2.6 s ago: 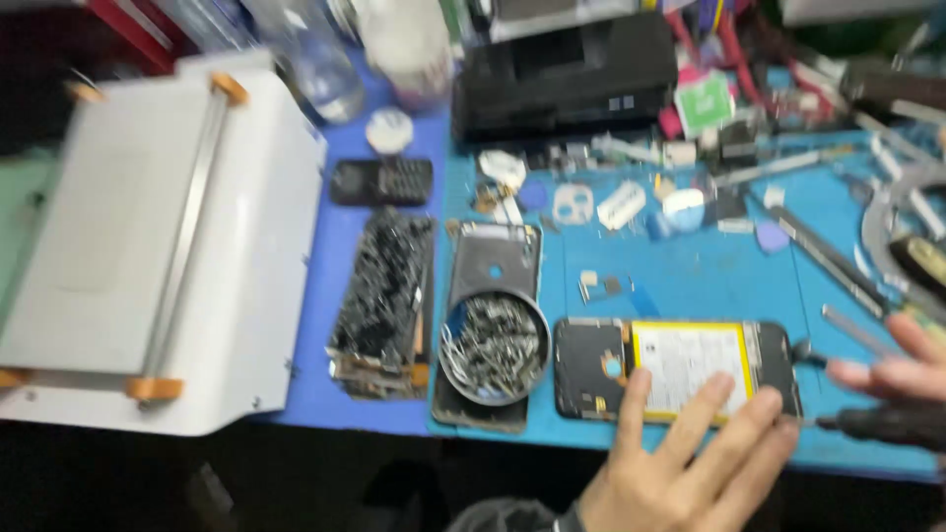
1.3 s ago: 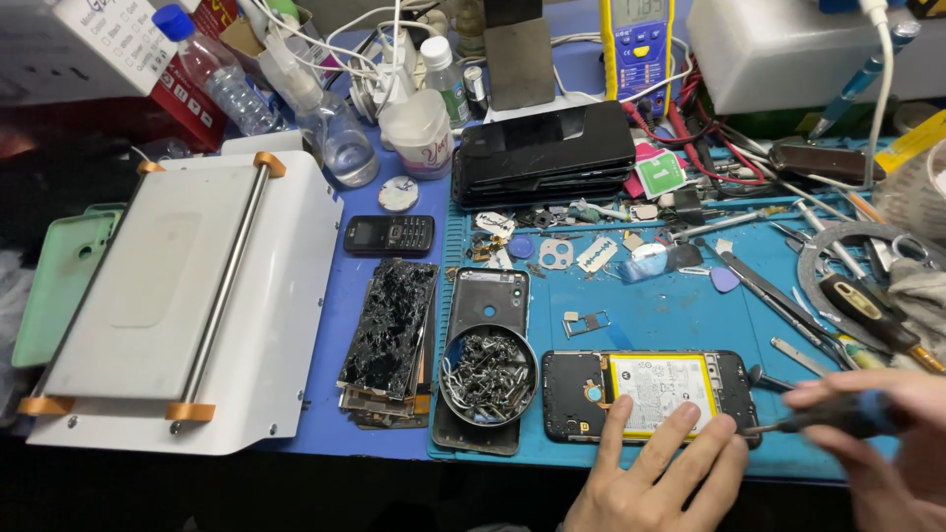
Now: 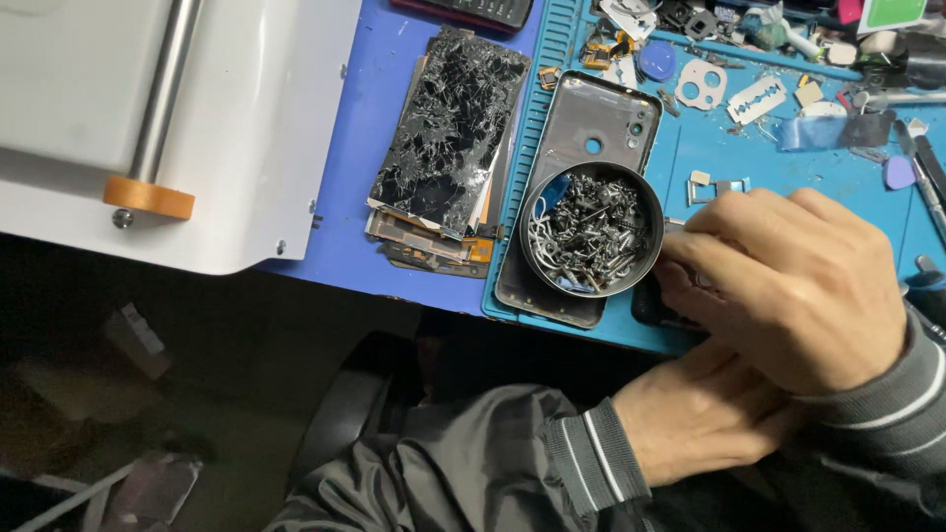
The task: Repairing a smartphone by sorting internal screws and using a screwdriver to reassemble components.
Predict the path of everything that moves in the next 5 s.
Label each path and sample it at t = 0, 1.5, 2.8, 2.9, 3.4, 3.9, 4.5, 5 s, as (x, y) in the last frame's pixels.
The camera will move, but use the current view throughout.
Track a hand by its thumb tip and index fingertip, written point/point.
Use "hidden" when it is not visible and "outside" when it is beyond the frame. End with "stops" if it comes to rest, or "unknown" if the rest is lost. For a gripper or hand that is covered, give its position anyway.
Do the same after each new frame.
round metal tin of screws: (590, 229) (826, 244) outside (931, 128) (914, 163) (921, 142) (821, 269) (758, 235)
left hand: (775, 409)/(812, 375) (896, 347)/outside (932, 265)/outside (877, 231)/outside outside/(940, 17) (905, 319)/(917, 52) (770, 165)/(928, 179) (672, 212)/(760, 153)
right hand: (673, 274)/(671, 242) outside/(831, 170) (856, 207)/outside (858, 199)/outside (855, 247)/outside (837, 236)/(931, 43) (853, 373)/(903, 136) (773, 252)/(907, 100)

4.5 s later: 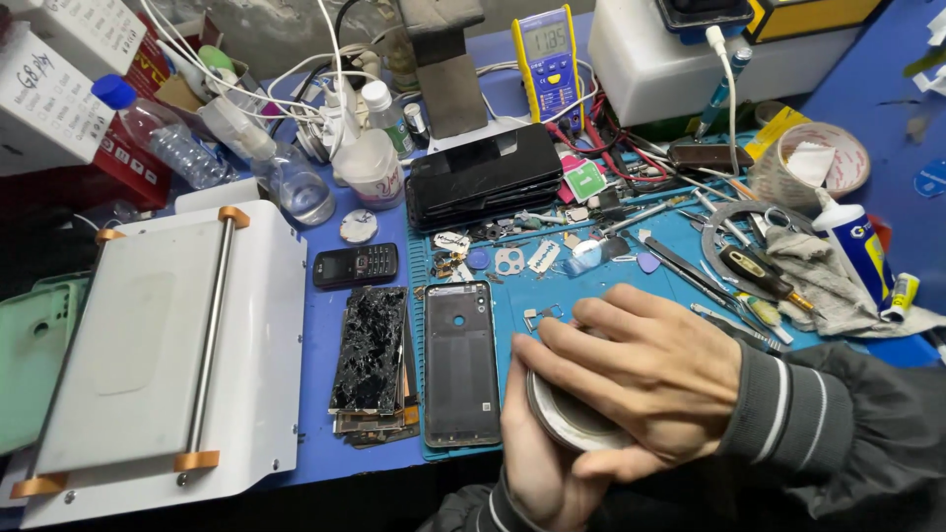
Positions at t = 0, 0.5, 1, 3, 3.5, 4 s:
round metal tin of screws: (579, 399) (557, 384) (572, 406) (601, 322) (584, 317) (581, 314)
left hand: (524, 347)/(612, 320) (505, 389)/(541, 329) (524, 356)/(599, 328) (516, 374)/(542, 290) (613, 364)/(539, 276) (552, 333)/(535, 278)
right hand: (574, 475)/(526, 336) (525, 409)/(535, 310) (570, 461)/(527, 353) (560, 374)/(595, 257) unknown

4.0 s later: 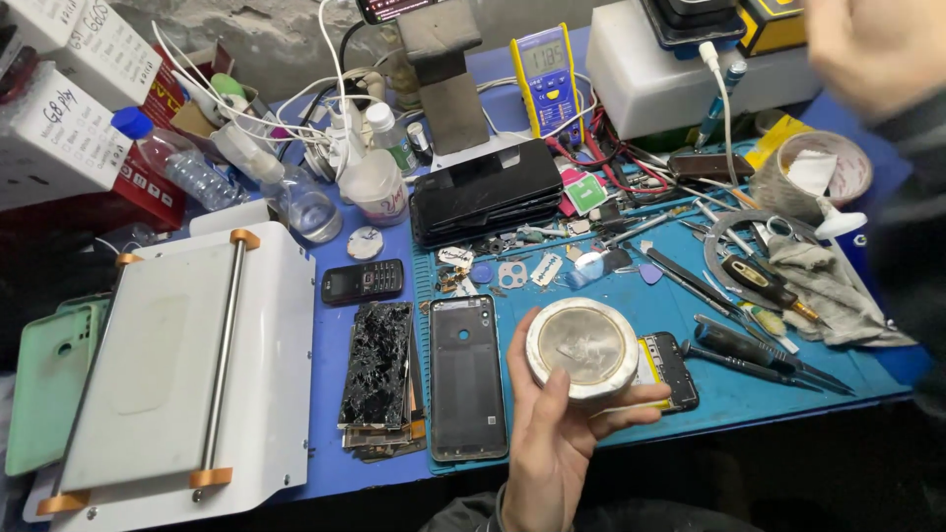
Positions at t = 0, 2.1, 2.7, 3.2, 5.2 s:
black and blue handled screwdriver: (743, 349) (743, 349) (761, 361) (768, 396) (768, 396)
left hand: (553, 370)/(536, 311) outside (688, 497)/(688, 428) (663, 460)/(671, 422) (672, 495)/(672, 457)
right hand: (705, 124)/(687, 64) outside (788, 381)/(771, 355) (762, 421)/(746, 396) unknown

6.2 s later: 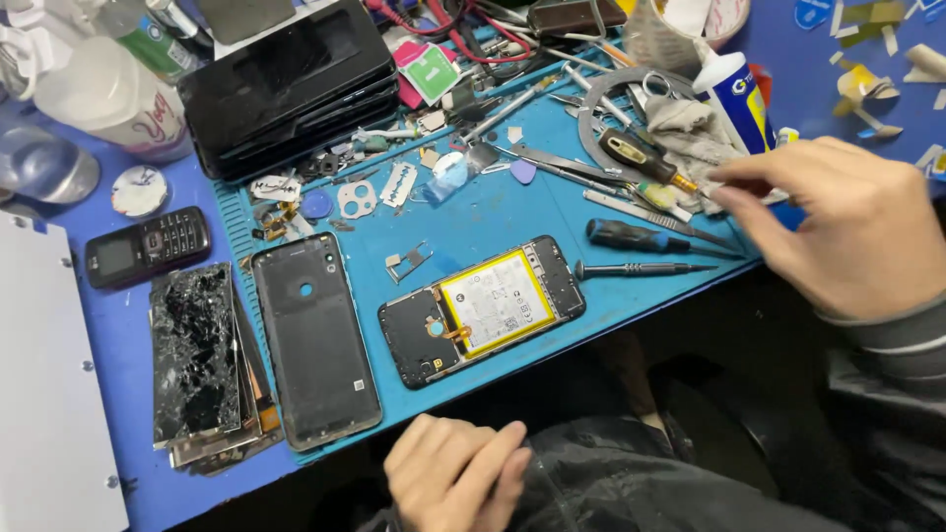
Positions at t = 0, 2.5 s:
left hand: (527, 445)/(519, 432) (563, 401)/(546, 400)
right hand: (730, 192)/(728, 170) outside

